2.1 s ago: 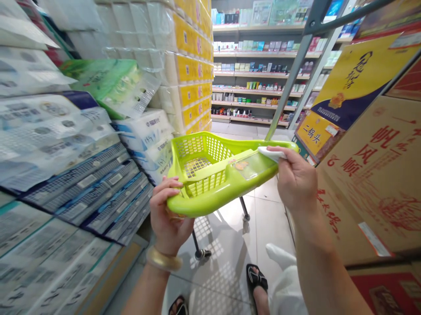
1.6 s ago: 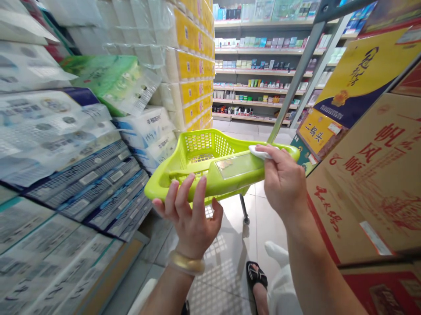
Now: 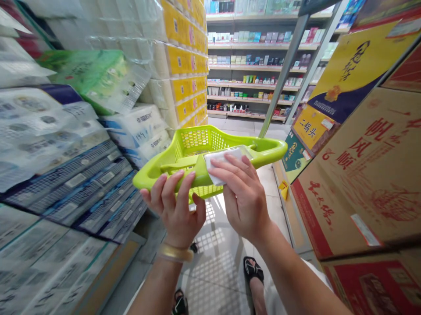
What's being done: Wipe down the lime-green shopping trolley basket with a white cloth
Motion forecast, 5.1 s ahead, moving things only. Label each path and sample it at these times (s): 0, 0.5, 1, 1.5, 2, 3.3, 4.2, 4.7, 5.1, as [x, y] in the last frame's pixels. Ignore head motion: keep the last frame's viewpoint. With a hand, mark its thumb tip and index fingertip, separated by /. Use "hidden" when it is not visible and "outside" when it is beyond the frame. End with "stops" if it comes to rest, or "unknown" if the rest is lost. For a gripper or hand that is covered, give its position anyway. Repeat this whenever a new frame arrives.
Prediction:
lime-green shopping trolley: [205, 163] [203, 163] [206, 165] [206, 164] [204, 164] [204, 164] [198, 165] [179, 167] [171, 168]
white cloth: [222, 164] [221, 160] [239, 149] [253, 147] [261, 149] [252, 152] [236, 166] [229, 170] [214, 178]
left hand: [196, 196]/[193, 175] [198, 198]/[197, 176] [202, 201]/[202, 180] [199, 199]/[200, 178] [191, 198]/[189, 178] [204, 192]/[201, 164] [207, 197]/[211, 166] [194, 199]/[196, 172] [190, 201]/[196, 173]
right hand: [231, 179]/[211, 171] [229, 172]/[209, 164] [246, 158]/[227, 150] [259, 154]/[243, 147] [267, 157]/[252, 149] [259, 165]/[244, 154] [245, 176]/[227, 169] [236, 181]/[217, 174] [225, 189]/[206, 183]

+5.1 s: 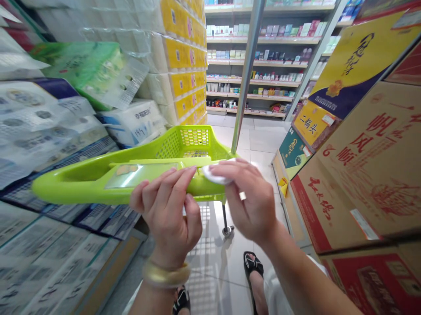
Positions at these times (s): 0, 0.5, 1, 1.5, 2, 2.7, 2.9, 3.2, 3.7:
white cloth: [216, 173] [237, 162] [244, 157] [236, 163] [219, 176] [245, 158] [220, 174] [245, 158] [235, 169]
left hand: [192, 197]/[198, 169] [193, 193]/[201, 167] [197, 192]/[208, 170] [199, 191]/[208, 171] [204, 193]/[208, 168] [204, 194]/[211, 169] [204, 193]/[210, 170] [205, 193]/[211, 170] [208, 194]/[212, 174]
right hand: [228, 184]/[208, 179] [247, 172]/[232, 166] [256, 165]/[242, 159] [244, 174]/[229, 168] [227, 190]/[209, 190] [252, 167]/[238, 157] [229, 186]/[211, 183] [252, 166]/[240, 159] [247, 175]/[232, 172]

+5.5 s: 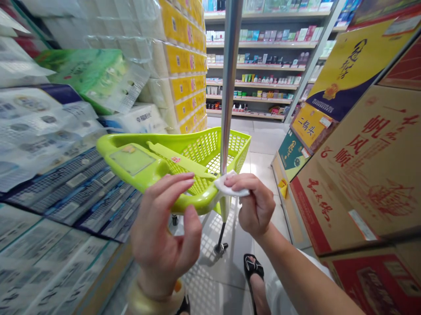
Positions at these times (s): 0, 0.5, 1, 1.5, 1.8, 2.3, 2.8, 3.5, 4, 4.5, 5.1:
lime-green shopping trolley: [194, 164] [194, 163] [195, 161] [192, 161] [189, 160] [188, 162] [191, 166] [205, 174] [205, 174] [201, 170] [205, 167]
white cloth: [230, 185] [226, 188] [221, 196] [214, 200] [203, 204] [219, 167] [199, 176] [183, 202] [195, 198] [200, 188] [199, 185]
left hand: [190, 207]/[193, 183] [192, 197]/[197, 188] [180, 194]/[188, 187] [179, 194]/[183, 187] [190, 193]/[190, 175] [180, 195]/[178, 186] [169, 198]/[172, 192] [181, 199]/[169, 191] [179, 196]/[161, 192] [187, 186]/[171, 182] [190, 182]/[176, 185]
right hand: [243, 192]/[230, 197] [239, 188]/[228, 191] [221, 205]/[216, 198] [214, 207]/[210, 200] [205, 210]/[200, 204] [222, 175]/[215, 168] [207, 182]/[192, 174] [186, 231]/[176, 196] [193, 212]/[190, 181] [189, 217]/[189, 221] [200, 196]/[188, 183]

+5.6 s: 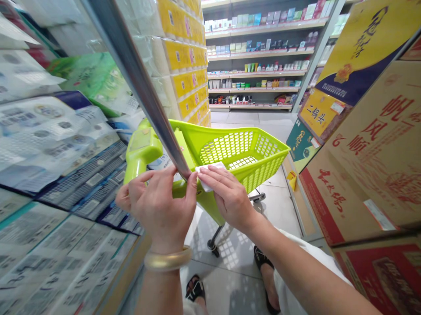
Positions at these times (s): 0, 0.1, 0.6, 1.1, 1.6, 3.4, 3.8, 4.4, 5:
white cloth: [210, 176] [213, 171] [219, 166] [229, 166] [220, 172] [253, 159] [227, 164] [213, 172] [215, 171]
left hand: [191, 177]/[182, 170] [191, 178]/[182, 169] [188, 181]/[189, 172] [188, 182]/[190, 172] [189, 181]/[192, 172] [190, 179]/[170, 163] unknown
right hand: [216, 186]/[198, 176] [223, 181]/[206, 168] [228, 175]/[212, 162] [237, 175]/[222, 162] [233, 180]/[216, 170] [254, 165]/[247, 157] [233, 170]/[218, 161] [231, 174]/[215, 163] [226, 177]/[210, 168]

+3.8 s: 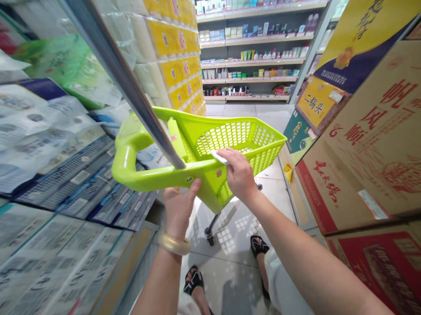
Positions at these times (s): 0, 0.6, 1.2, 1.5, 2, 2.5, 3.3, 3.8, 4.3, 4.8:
lime-green shopping trolley: [203, 151] [204, 151] [204, 151] [201, 151] [197, 152] [194, 152] [195, 153] [192, 154] stops
white cloth: [220, 157] [204, 166] [206, 165] [218, 159] [205, 164] [211, 161] [227, 156] [209, 165] [210, 164] [227, 156]
right hand: [226, 164]/[210, 155] [223, 168]/[206, 157] [218, 172]/[200, 162] [228, 166]/[212, 155] [218, 170]/[202, 160] [218, 167]/[205, 159] [233, 163]/[219, 153] [219, 172]/[201, 163] [221, 171]/[204, 162] [233, 165]/[218, 156]

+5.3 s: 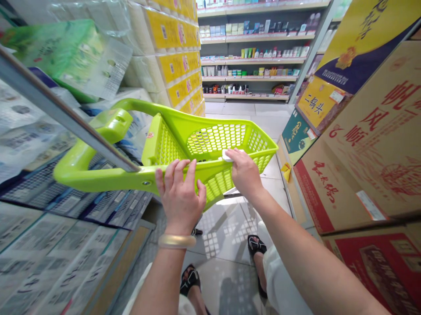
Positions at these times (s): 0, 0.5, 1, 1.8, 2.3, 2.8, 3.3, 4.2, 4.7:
lime-green shopping trolley: [189, 152] [188, 153] [186, 159] [188, 156] [188, 156] [186, 159] [182, 158] [175, 166] [176, 170]
white cloth: [228, 155] [211, 163] [211, 172] [225, 169] [245, 165] [235, 173] [245, 183] [231, 199] [226, 201]
left hand: [198, 182]/[197, 161] [195, 182]/[196, 163] [210, 181]/[208, 163] [208, 177]/[209, 164] [213, 180]/[215, 162] [204, 181]/[206, 171] [204, 180]/[207, 173] [193, 189]/[199, 185] [190, 190]/[196, 189]
right hand: [232, 164]/[218, 153] [222, 169]/[206, 159] [220, 176]/[206, 168] [232, 178]/[218, 168] [249, 174]/[237, 162] [240, 182]/[226, 171] [249, 190]/[232, 183] [238, 207]/[217, 202] [236, 208]/[215, 205]

